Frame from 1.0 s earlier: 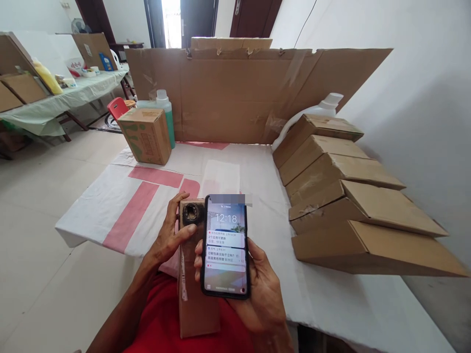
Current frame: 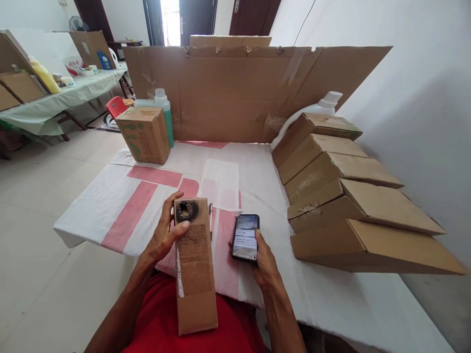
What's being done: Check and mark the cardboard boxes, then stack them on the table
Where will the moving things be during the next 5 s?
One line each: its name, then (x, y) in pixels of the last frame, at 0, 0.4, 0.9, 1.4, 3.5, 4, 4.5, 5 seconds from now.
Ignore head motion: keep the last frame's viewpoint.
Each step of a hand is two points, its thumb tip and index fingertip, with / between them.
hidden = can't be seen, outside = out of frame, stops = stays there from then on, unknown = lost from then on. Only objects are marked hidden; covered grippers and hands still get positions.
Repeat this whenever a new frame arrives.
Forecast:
narrow plain cardboard box with dark hole: (195, 267) (198, 267) (194, 263) (199, 250) outside hidden hidden hidden
left hand: (188, 221)/(182, 194) (191, 222)/(185, 194) (173, 215)/(173, 191) (148, 252)/(171, 224) (442, 308)/(406, 271) (203, 173)/(198, 165) (133, 132)/(131, 134) (130, 160)/(140, 162)
right hand: (254, 227)/(240, 238) (250, 229)/(252, 239) (237, 239)/(224, 227) (201, 301)/(213, 227) unknown

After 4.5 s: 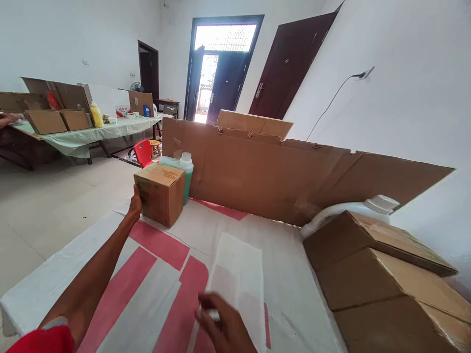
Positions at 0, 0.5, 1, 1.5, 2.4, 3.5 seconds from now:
coconut box with green print: (160, 194) (155, 210) (136, 323) outside (156, 275) hidden
left hand: (147, 186)/(145, 184) (131, 222)/(144, 221) (100, 317)/(137, 295) outside/(74, 303) (116, 227)/(147, 218) outside/(103, 331)
right hand: (202, 310)/(201, 293) (160, 248)/(178, 226) outside outside/(141, 300) (209, 258)/(193, 227) outside

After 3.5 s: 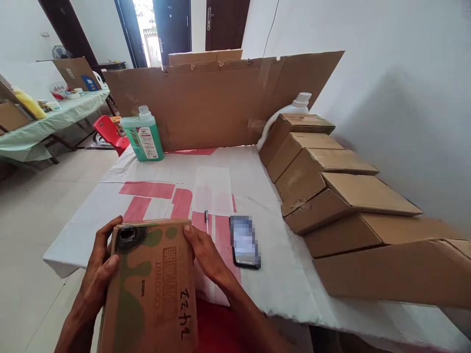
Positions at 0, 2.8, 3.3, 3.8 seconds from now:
black smartphone: (245, 242) (245, 242) (239, 239) (236, 251)
coconut box with green print: (151, 287) (168, 276) (167, 285) (168, 283)
left hand: (122, 247)/(124, 219) (141, 246)/(143, 217) stops

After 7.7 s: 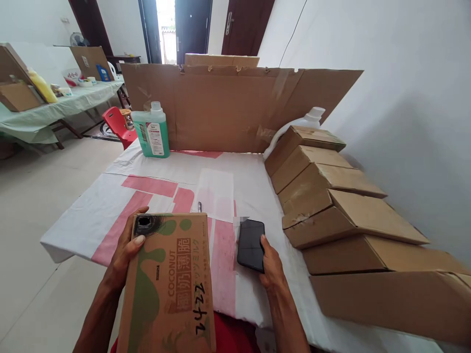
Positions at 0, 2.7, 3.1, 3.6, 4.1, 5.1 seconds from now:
coconut box with green print: (169, 284) (143, 147) stops
left hand: (143, 231)/(146, 211) (129, 139)/(121, 139) (202, 147)/(196, 130) (230, 168)/(228, 160) (283, 202)/(264, 194) (257, 189)/(260, 184)

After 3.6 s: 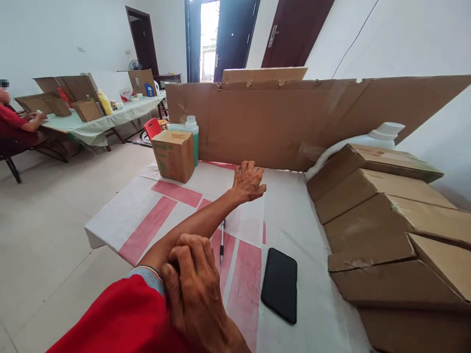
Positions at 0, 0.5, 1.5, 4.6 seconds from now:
narrow plain cardboard box with dark hole: outside outside outside (181, 234)
left hand: (262, 185)/(260, 176) (329, 237)/(304, 222) (294, 214)/(299, 208) (172, 243)/(161, 221)

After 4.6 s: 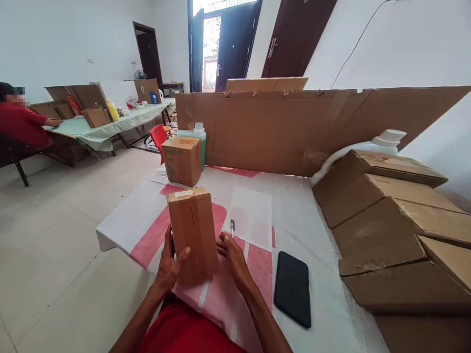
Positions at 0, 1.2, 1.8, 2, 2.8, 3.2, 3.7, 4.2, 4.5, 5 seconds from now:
narrow plain cardboard box with dark hole: (194, 235) (253, 263) (235, 285) (235, 300) (221, 283) (225, 287) (233, 295) (239, 299) (237, 297) (240, 305)
black and clear pen: (233, 228) (233, 228) (233, 228) (233, 228) (255, 234) (313, 250) (301, 277) (342, 259) (249, 238) (251, 248)
left hand: (187, 243)/(174, 223) (205, 246)/(208, 225) (200, 249)/(195, 254) (202, 246)/(191, 222) (215, 237)/(217, 219) (227, 254)/(221, 221) (230, 257)/(222, 221) (228, 256)/(220, 221) (214, 244)/(205, 217) (215, 243)/(208, 218)

